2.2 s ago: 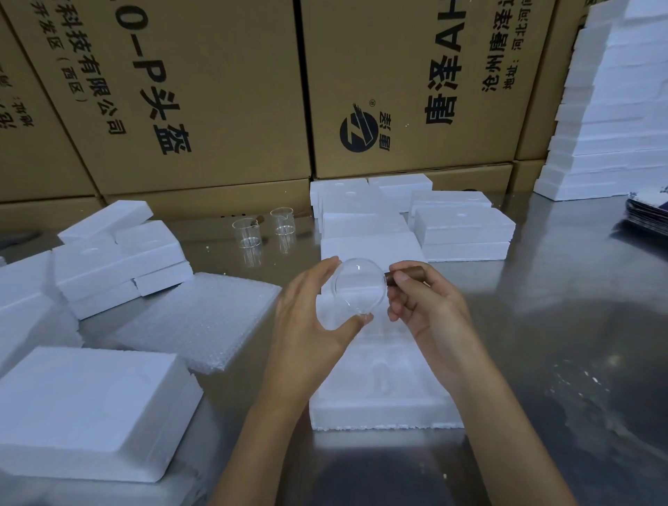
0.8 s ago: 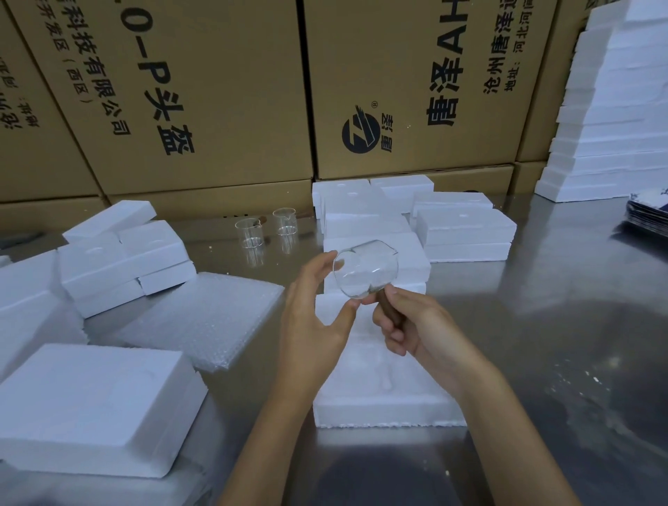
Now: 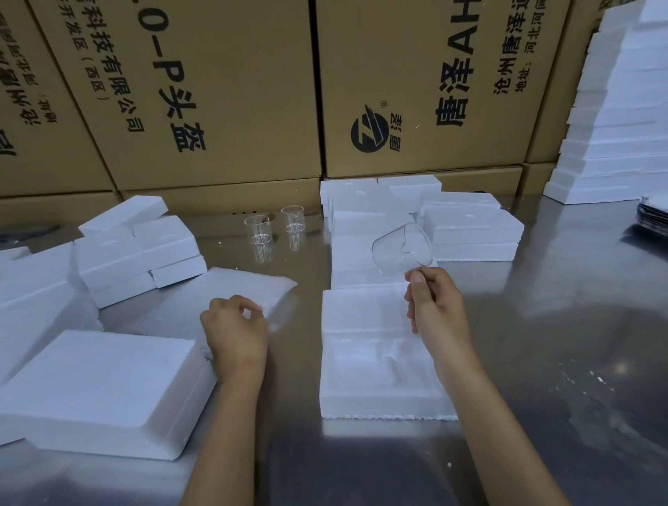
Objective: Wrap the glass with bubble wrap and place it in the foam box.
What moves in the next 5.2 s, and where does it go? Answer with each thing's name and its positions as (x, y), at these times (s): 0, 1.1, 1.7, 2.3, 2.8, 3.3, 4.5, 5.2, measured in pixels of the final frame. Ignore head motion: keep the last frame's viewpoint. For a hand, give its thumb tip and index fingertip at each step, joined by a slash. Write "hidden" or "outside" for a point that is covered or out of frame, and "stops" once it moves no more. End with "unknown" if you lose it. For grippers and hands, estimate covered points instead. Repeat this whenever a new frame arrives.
glass cup with wooden handle: (402, 250) (351, 279) (383, 255) (401, 238) (371, 254) (370, 258) (345, 254) (344, 257)
bubble wrap bag: (214, 303) (329, 277) (366, 247) (410, 272) (389, 282) (388, 288) (360, 249) (346, 247)
left hand: (248, 308)/(258, 311) (307, 266)/(320, 267) (371, 301)/(374, 315) (405, 338)/(406, 348) (325, 273)/(336, 277) (331, 283)/(329, 239) (329, 267)/(306, 263) (328, 296)/(313, 263)
right hand: (415, 276)/(405, 278) (363, 302)/(367, 305) (385, 292)/(380, 284) (389, 303)/(373, 293) (404, 310)/(384, 310) (409, 316)/(375, 295) (367, 279)/(352, 276) (380, 277)/(374, 263)

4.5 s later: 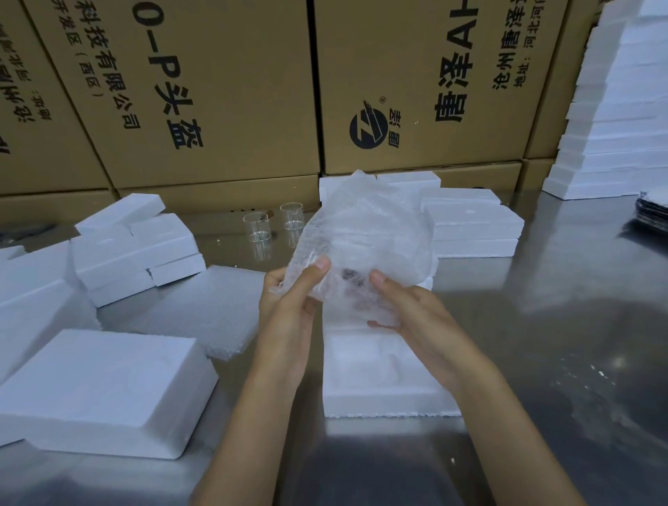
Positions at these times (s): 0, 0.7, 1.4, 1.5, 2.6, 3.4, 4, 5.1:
glass cup with wooden handle: (347, 250) (346, 253) (364, 269) (363, 273) (362, 301) (356, 297) (362, 294) (356, 337)
bubble wrap bag: (363, 245) (349, 243) (376, 263) (373, 267) (370, 300) (360, 298) (377, 291) (369, 338)
left hand: (331, 264)/(307, 260) (329, 293)/(313, 260) (378, 277)/(368, 279) (362, 273)/(356, 282) (354, 304)/(365, 297) (357, 305)/(362, 284) (385, 306)/(364, 284) (370, 372)/(362, 315)
right hand: (369, 275)/(353, 273) (383, 274)/(376, 259) (398, 258)/(398, 288) (394, 268)/(403, 289) (372, 317)/(364, 286) (376, 316)/(360, 282) (408, 284)/(403, 281) (392, 336)/(395, 332)

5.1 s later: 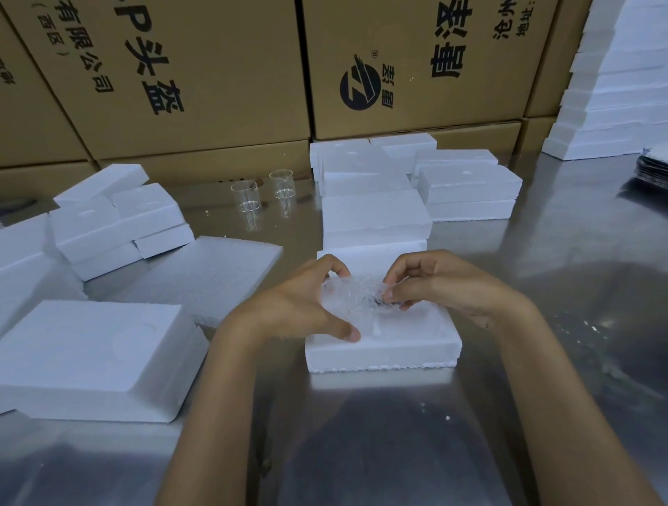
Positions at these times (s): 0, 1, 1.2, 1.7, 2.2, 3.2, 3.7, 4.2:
glass cup with wooden handle: (348, 299) (348, 316) (347, 316) (347, 316) (347, 316) hidden hidden hidden
bubble wrap bag: (361, 300) (359, 317) (360, 317) (360, 317) (360, 317) hidden hidden hidden
white foam box base: (384, 338) (384, 338) (384, 338) (384, 338) (384, 338) (384, 338) (378, 363) (380, 354)
white foam box lid: (368, 261) (368, 261) (368, 261) (376, 264) (383, 257) (385, 312) (378, 304) (381, 296)
left hand: (362, 333)/(353, 277) (343, 297)/(342, 301) (339, 273)/(343, 277) (300, 245)/(311, 257) (310, 218)/(310, 220) (340, 291)/(326, 292) (337, 275)/(326, 291) (340, 278)/(327, 280)
right hand: (385, 298)/(387, 293) (391, 304)/(385, 305) (405, 263)/(391, 276) (435, 244)/(431, 250) (437, 216)/(448, 216) (389, 255)/(416, 279) (404, 242)/(441, 270) (421, 259)/(414, 282)

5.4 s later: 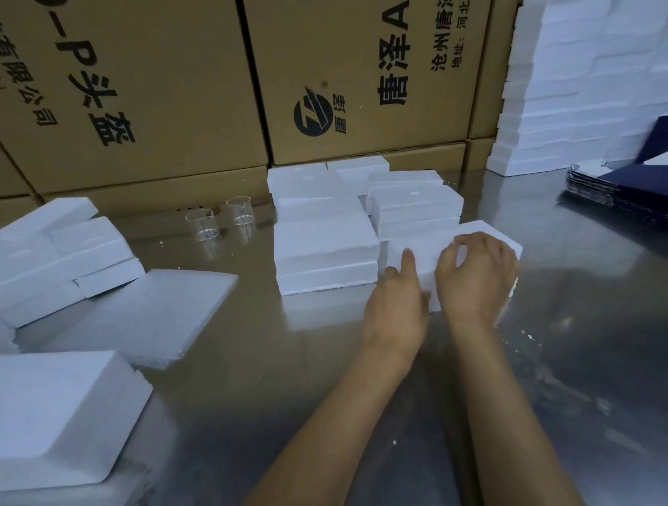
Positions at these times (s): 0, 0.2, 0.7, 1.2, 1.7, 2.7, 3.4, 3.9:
white foam box base: (436, 297) (442, 278) (452, 256) (426, 251) stops
white foam box lid: (444, 254) (442, 243) (433, 227) (421, 222) stops
white foam box base: (357, 187) (357, 187) (357, 187) (357, 187) (357, 187) (379, 139) (303, 196) (322, 384)
white foam box lid: (359, 167) (359, 167) (359, 167) (359, 167) (360, 164) (377, 118) (301, 157) (317, 322)
left hand: (424, 288)/(408, 246) (416, 273)/(419, 246) (415, 236)/(411, 248) (355, 158)/(353, 166) (342, 156)/(340, 158) (353, 115)/(344, 105) (253, 137)/(248, 161) (267, 314)/(253, 310)
right hand: (459, 247)/(458, 242) (451, 247)/(450, 241) (426, 234)/(427, 217) (410, 162)/(409, 170) (390, 141)/(387, 145) (402, 107)/(403, 122) (346, 132)/(348, 161) (359, 304)/(386, 322)

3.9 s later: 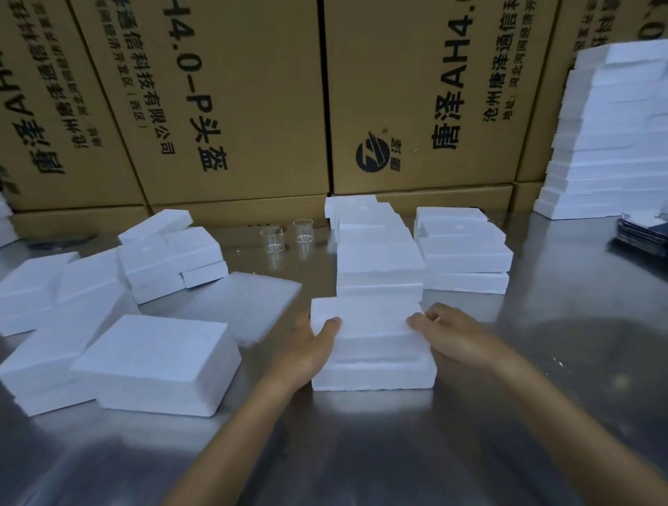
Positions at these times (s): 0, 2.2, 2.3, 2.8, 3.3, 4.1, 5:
glass cup with wooden handle: (272, 239) (279, 242) (280, 241) (314, 226) (348, 263) (361, 270) (362, 272)
left hand: (335, 313)/(320, 310) (282, 241)/(275, 241) (283, 239)/(278, 239) (315, 214)/(299, 220) (343, 253)/(332, 256) (365, 295)/(347, 247) (365, 293)/(349, 248)
right hand: (409, 313)/(430, 331) (430, 282)/(430, 302) (429, 281)/(428, 301) (434, 260)/(431, 269) (332, 279)/(362, 258) (380, 268)/(350, 274) (375, 272)/(348, 277)

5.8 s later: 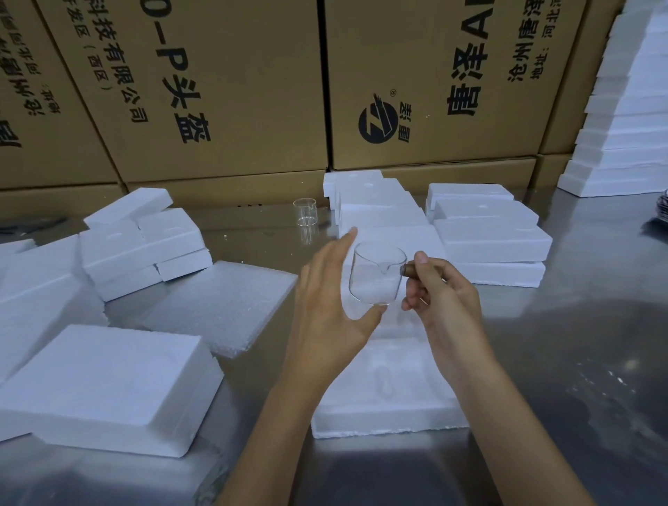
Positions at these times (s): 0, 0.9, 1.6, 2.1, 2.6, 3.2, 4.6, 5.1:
glass cup with wooden handle: (377, 273) (368, 262) (371, 263) (376, 261) (379, 257) (358, 241) (400, 240) (377, 241)
bubble wrap bag: (220, 305) (220, 305) (220, 305) (220, 305) (227, 298) (304, 303) (412, 281) (425, 289)
left hand: (381, 305)/(357, 233) (383, 287)/(357, 247) (394, 301)/(354, 246) (261, 308)/(256, 283) (250, 299)/(258, 296) (323, 288)/(331, 289) (327, 261)/(330, 241) (349, 292)/(344, 238)
right hand: (418, 254)/(405, 268) (399, 266)/(398, 260) (397, 272)/(387, 289) (400, 281)/(395, 282) (401, 275)/(397, 278) (375, 270)/(363, 271) (390, 277)/(367, 269) (383, 304)/(387, 299)

